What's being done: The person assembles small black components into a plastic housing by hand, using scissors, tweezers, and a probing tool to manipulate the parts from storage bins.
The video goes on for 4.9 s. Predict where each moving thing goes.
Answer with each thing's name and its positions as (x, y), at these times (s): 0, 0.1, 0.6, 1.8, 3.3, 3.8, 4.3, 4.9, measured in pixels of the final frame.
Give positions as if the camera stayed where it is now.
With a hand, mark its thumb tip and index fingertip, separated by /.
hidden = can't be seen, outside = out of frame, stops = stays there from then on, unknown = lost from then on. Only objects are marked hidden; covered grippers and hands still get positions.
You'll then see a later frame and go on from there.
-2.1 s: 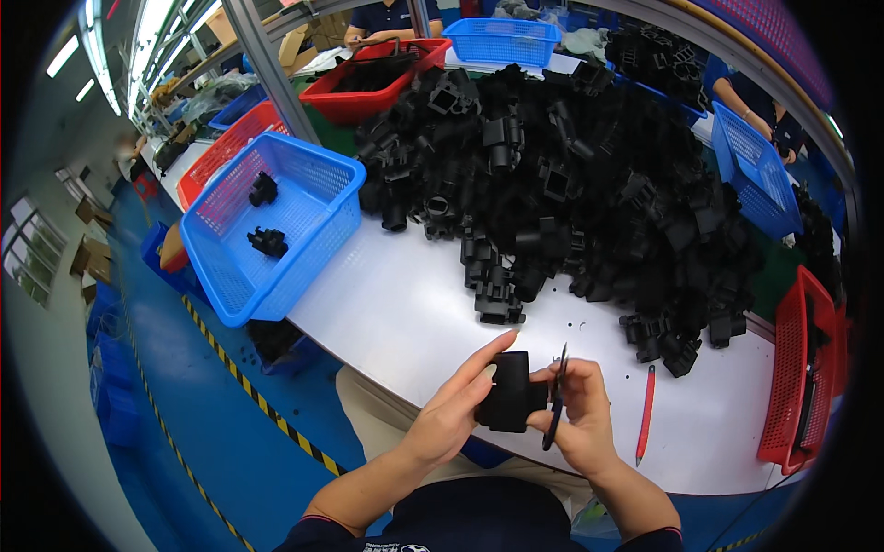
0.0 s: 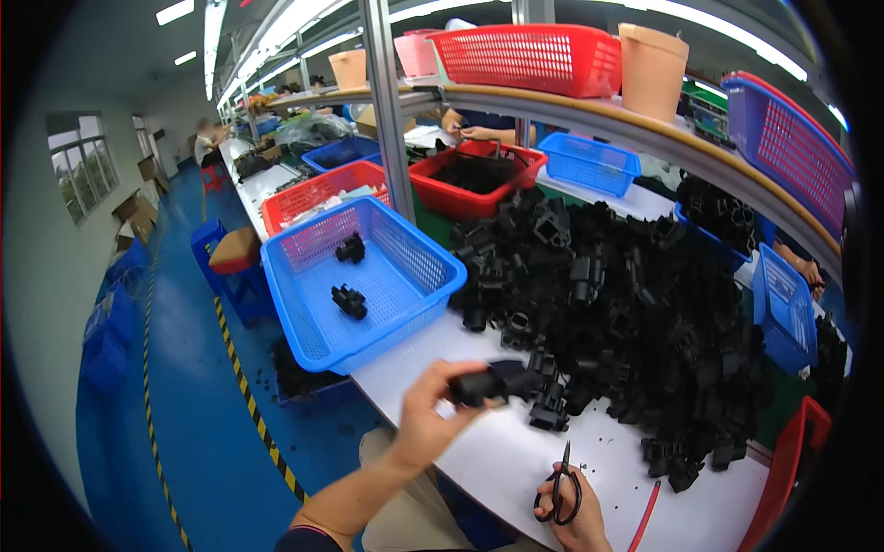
black plastic housing: (493, 384) (411, 287) (339, 272) stops
black scissors: (562, 487) (562, 486) (565, 483) (583, 463) (684, 493) (733, 517) (720, 520) (722, 516)
left hand: (497, 418)/(491, 384) (413, 312)/(399, 281) (531, 431)/(547, 404) (424, 495)/(409, 466) (430, 430)/(423, 407) (390, 461)/(373, 436) (407, 481)/(385, 453) (395, 442)/(377, 423)
right hand: (561, 477)/(552, 470) (553, 483)/(553, 469) (565, 478)/(558, 464) (583, 466)/(580, 455) (667, 495)/(692, 467) (714, 530)/(729, 515) (713, 527)/(721, 515) (714, 524)/(722, 514)

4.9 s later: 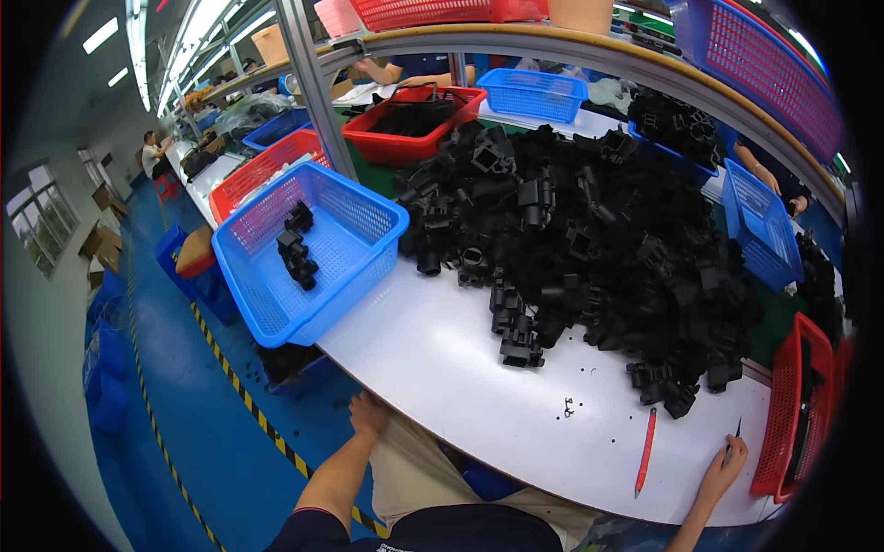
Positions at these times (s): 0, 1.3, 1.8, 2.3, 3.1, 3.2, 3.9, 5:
red flat probing tool: (645, 451) (645, 451) (645, 451) (645, 451) (663, 451) (672, 450) (642, 376) (693, 381)
black plastic housing: (521, 342) (521, 342) (521, 342) (521, 342) (589, 411) (594, 411) (603, 379) (590, 353)
right hand: (726, 453)/(732, 442) (718, 453)/(723, 441) (711, 459)/(716, 447) (664, 469)/(676, 452) (653, 484)/(664, 447) (657, 483)/(666, 448) (618, 402)/(624, 369) (665, 381)/(665, 380)

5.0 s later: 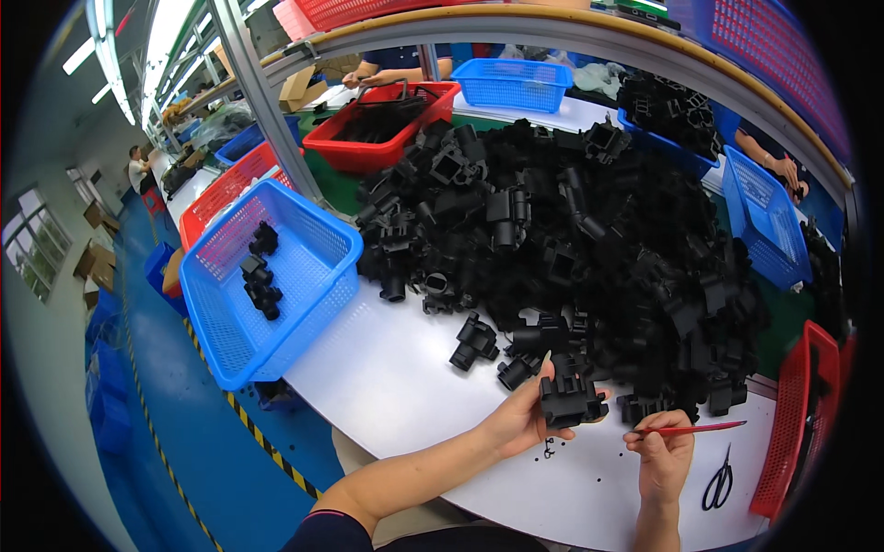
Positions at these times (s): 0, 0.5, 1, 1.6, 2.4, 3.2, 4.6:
red flat probing tool: (687, 429) (680, 439) (661, 462) (661, 467) (660, 465) (645, 484) (682, 439)
black plastic housing: (570, 395) (577, 415) (566, 425) (567, 423) (571, 456) (574, 465) (568, 427)
left hand: (539, 361)/(583, 377) (555, 389)/(592, 393) (540, 387)/(578, 405) (544, 390)/(580, 404) (570, 427)/(581, 436) (579, 436)/(587, 451) (548, 398)/(580, 409)
right hand: (655, 429)/(655, 424) (635, 439)/(633, 420) (621, 454)/(622, 437) (613, 458)/(615, 441) (623, 450)/(619, 438) (621, 440)/(621, 429) (654, 428)/(641, 423)

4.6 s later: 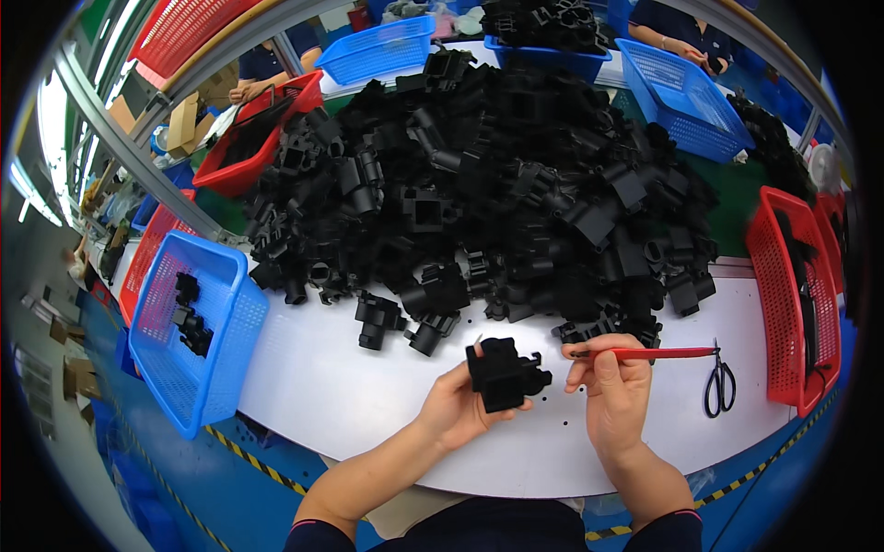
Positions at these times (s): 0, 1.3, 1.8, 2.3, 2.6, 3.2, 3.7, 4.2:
red flat probing tool: (646, 353) (632, 354) (580, 373) (630, 328) (579, 462) (582, 489) (576, 526) (593, 445)
black plastic housing: (504, 374) (507, 401) (513, 412) (503, 394) (469, 443) (503, 475) (497, 485) (501, 492)
left hand: (469, 350)/(512, 351) (490, 380)/(505, 380) (518, 393)/(512, 394) (481, 376)/(499, 363) (461, 464)/(444, 440) (473, 502)/(455, 480) (477, 515)/(461, 511) (491, 522)/(482, 530)
right hand: (597, 355)/(579, 352) (578, 389)/(565, 384) (551, 424)/(550, 417) (577, 364)/(569, 367) (541, 476)/(510, 491) (515, 502)/(507, 495) (510, 518)/(508, 507) (563, 482)/(556, 502)

